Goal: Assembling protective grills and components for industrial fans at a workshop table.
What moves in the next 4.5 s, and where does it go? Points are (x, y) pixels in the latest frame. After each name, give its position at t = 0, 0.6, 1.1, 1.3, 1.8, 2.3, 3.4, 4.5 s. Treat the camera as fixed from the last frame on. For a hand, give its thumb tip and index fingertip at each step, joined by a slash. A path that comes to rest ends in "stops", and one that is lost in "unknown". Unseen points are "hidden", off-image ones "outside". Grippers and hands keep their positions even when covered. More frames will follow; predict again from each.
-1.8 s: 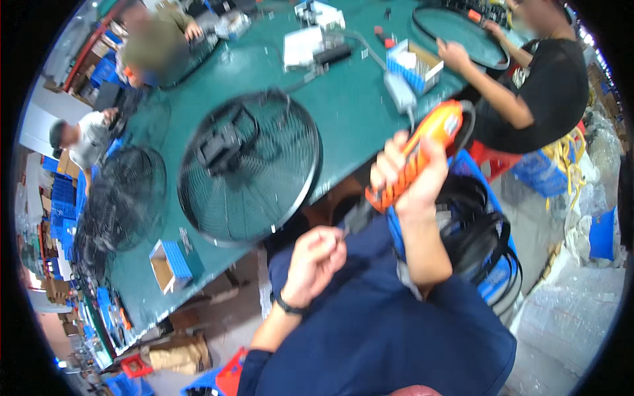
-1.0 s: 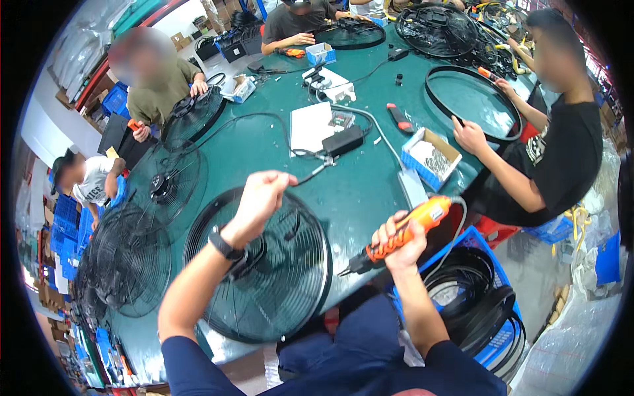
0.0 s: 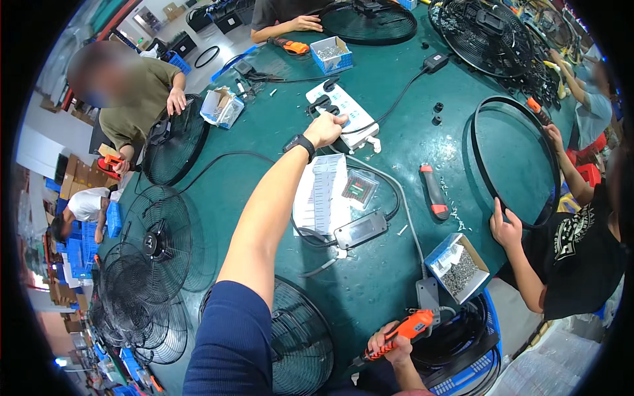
orange electric screwdriver: (398, 336) (424, 317) (457, 273) (458, 278) (443, 312) (427, 307) (442, 303) outside
left hand: (342, 125)/(346, 119) (299, 235)/(299, 212) (272, 316)/(270, 299) (276, 326)/(276, 310) (351, 183)/(339, 160) (362, 151)/(357, 132) (233, 343)/(226, 329) outside
right hand: (399, 340)/(387, 331) (461, 305)/(418, 300) (491, 258)/(459, 253) (475, 262)/(461, 259) (427, 308)/(431, 292) (396, 305)/(409, 294) (426, 297)/(436, 282) outside

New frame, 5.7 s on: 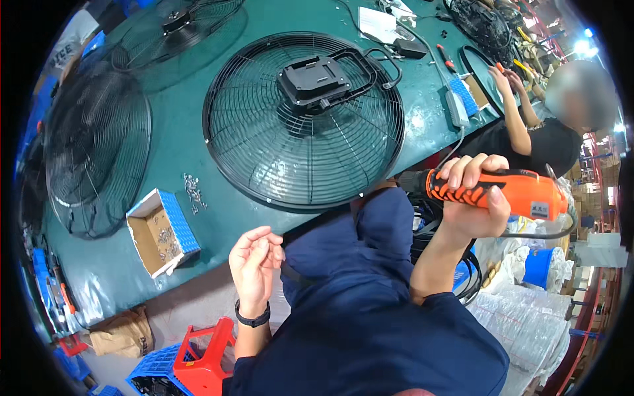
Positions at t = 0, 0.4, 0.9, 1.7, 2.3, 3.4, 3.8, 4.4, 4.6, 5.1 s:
orange electric screwdriver: (495, 191) (504, 189) (520, 197) (465, 185) (446, 180) (463, 162) (455, 158) (420, 92) (415, 90) (433, 148)
black fan cage with rim and mounting bracket: (304, 121) (304, 121) (306, 120) (305, 130) (307, 135) (308, 123) (303, 123) (299, 117) (306, 117) (316, 122)
left hand: (263, 240)/(269, 228) (257, 226)/(240, 203) (287, 223)/(252, 204) (346, 202)/(324, 175) (352, 204)/(332, 173) (292, 219)/(256, 201) (292, 215)/(265, 201) (280, 215)/(257, 200) (302, 219)/(256, 202) (254, 181)/(225, 145)
right hand: (495, 197)/(490, 165) (502, 198)/(501, 167) (524, 205)/(518, 173) (456, 195)/(451, 160) (445, 189)/(434, 155) (474, 153)/(456, 133) (466, 153)/(448, 129) (425, 75)/(407, 71) (419, 71)/(404, 71) (439, 133)/(417, 133)

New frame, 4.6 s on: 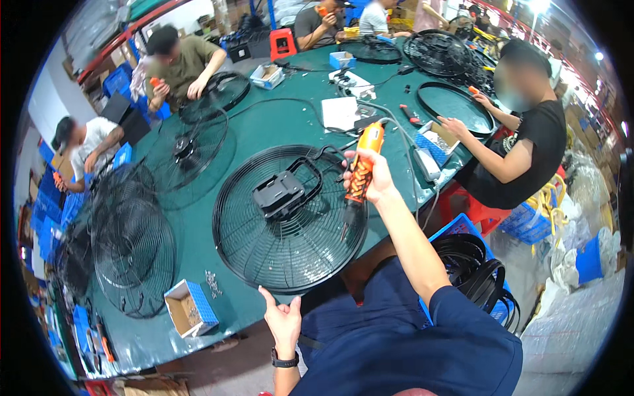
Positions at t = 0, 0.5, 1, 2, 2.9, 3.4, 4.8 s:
orange electric screwdriver: (363, 168) (391, 216) (385, 220) (366, 241) (435, 244) (403, 258) (321, 254)
left hand: (296, 300)/(259, 290) (253, 275)/(230, 250) (297, 300)/(259, 291) (272, 290)/(241, 275) (329, 282)/(335, 276) (330, 286)/(340, 289) (321, 284)/(331, 286)
right hand: (359, 151)/(349, 156) (393, 199)/(373, 207) (382, 208)/(367, 215) (357, 245)/(343, 233) (464, 255)/(444, 224) (430, 273)/(410, 238) (327, 259)/(316, 234)

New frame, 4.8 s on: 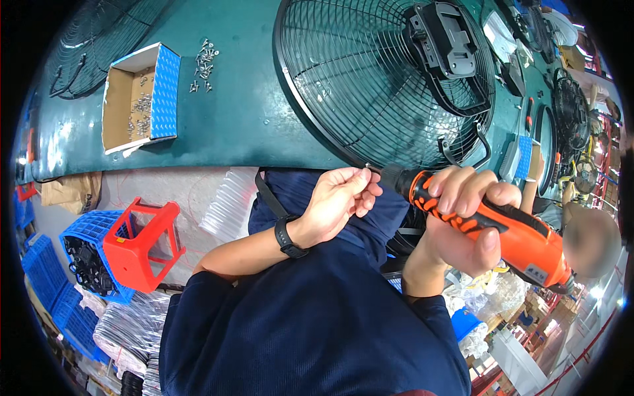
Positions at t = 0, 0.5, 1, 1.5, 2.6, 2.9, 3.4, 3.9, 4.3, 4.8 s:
orange electric screwdriver: (485, 223) (474, 214) (483, 214) (524, 251) (431, 242) (441, 218) (481, 196) (492, 198) (495, 217) (495, 226)
black fan cage with rim and mounting bracket: (386, 74) (386, 74) (386, 74) (386, 74) (386, 74) (386, 74) (386, 74) (400, 71) (392, 67) (398, 78)
left hand: (363, 170)/(373, 182) (372, 182)/(380, 186) (365, 182)/(372, 179) (499, 276)/(505, 218) (479, 285)/(469, 280) (517, 279)/(509, 260) (338, 217)/(340, 208) (351, 176)/(347, 166) (361, 171)/(362, 164) (208, 84)/(198, 77)
right hand: (494, 249)/(501, 194) (457, 247)/(476, 197) (463, 222)/(482, 176) (430, 178)/(447, 150) (462, 259)/(453, 241) (448, 278)/(455, 239) (491, 182)/(488, 169) (502, 188)/(494, 163) (495, 210)/(498, 182) (495, 217)/(502, 194)

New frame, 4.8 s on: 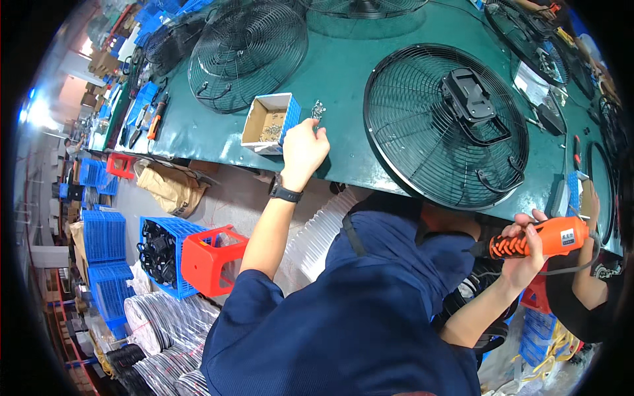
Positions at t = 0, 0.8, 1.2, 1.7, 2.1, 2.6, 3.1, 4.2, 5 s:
orange electric screwdriver: (535, 241) (547, 252) (532, 247) (507, 246) (500, 244) (487, 240) (497, 216) (473, 180) (505, 216)
left hand: (320, 129)/(314, 124) (360, 162)/(361, 167) (406, 209)/(415, 209) (419, 208)/(422, 217) (420, 208)/(423, 213) (425, 206)/(431, 211) (430, 204)/(436, 214) (429, 223)/(436, 224) (401, 214)/(394, 189)
right hand: (531, 228)/(537, 209) (582, 280)/(559, 215) (569, 286)/(561, 208) (537, 298)/(529, 220) (530, 297)/(522, 220) (497, 302)/(503, 227) (524, 261)/(513, 192) (481, 204)/(476, 165) (515, 200)/(506, 195)

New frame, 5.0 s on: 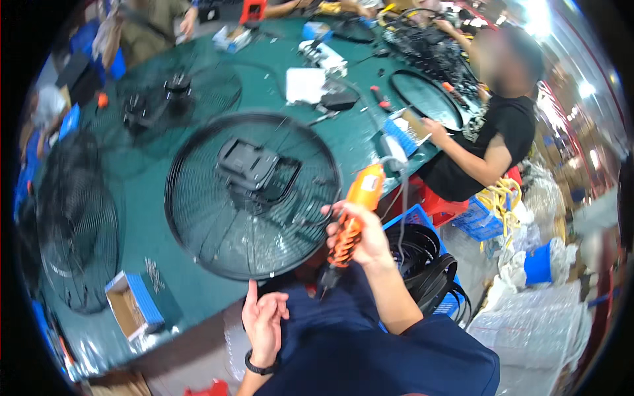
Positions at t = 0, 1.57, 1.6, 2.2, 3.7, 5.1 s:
orange electric screwdriver: (352, 223) (381, 276) (381, 275) (401, 259) (451, 267) (419, 268)
black wire grill with motor hub: (139, 111) (139, 111) (139, 111) (139, 111) (199, 78) hidden
left hand: (271, 300)/(252, 280) (293, 290)/(301, 282) (293, 290)/(300, 281) (167, 214)/(178, 209) (190, 87)/(197, 93) (276, 299)/(285, 302)
right hand: (349, 204)/(339, 207) (417, 294)/(390, 256) (416, 293)/(389, 256) (421, 270)/(398, 239) (450, 264)/(448, 252) (449, 273)/(430, 248)

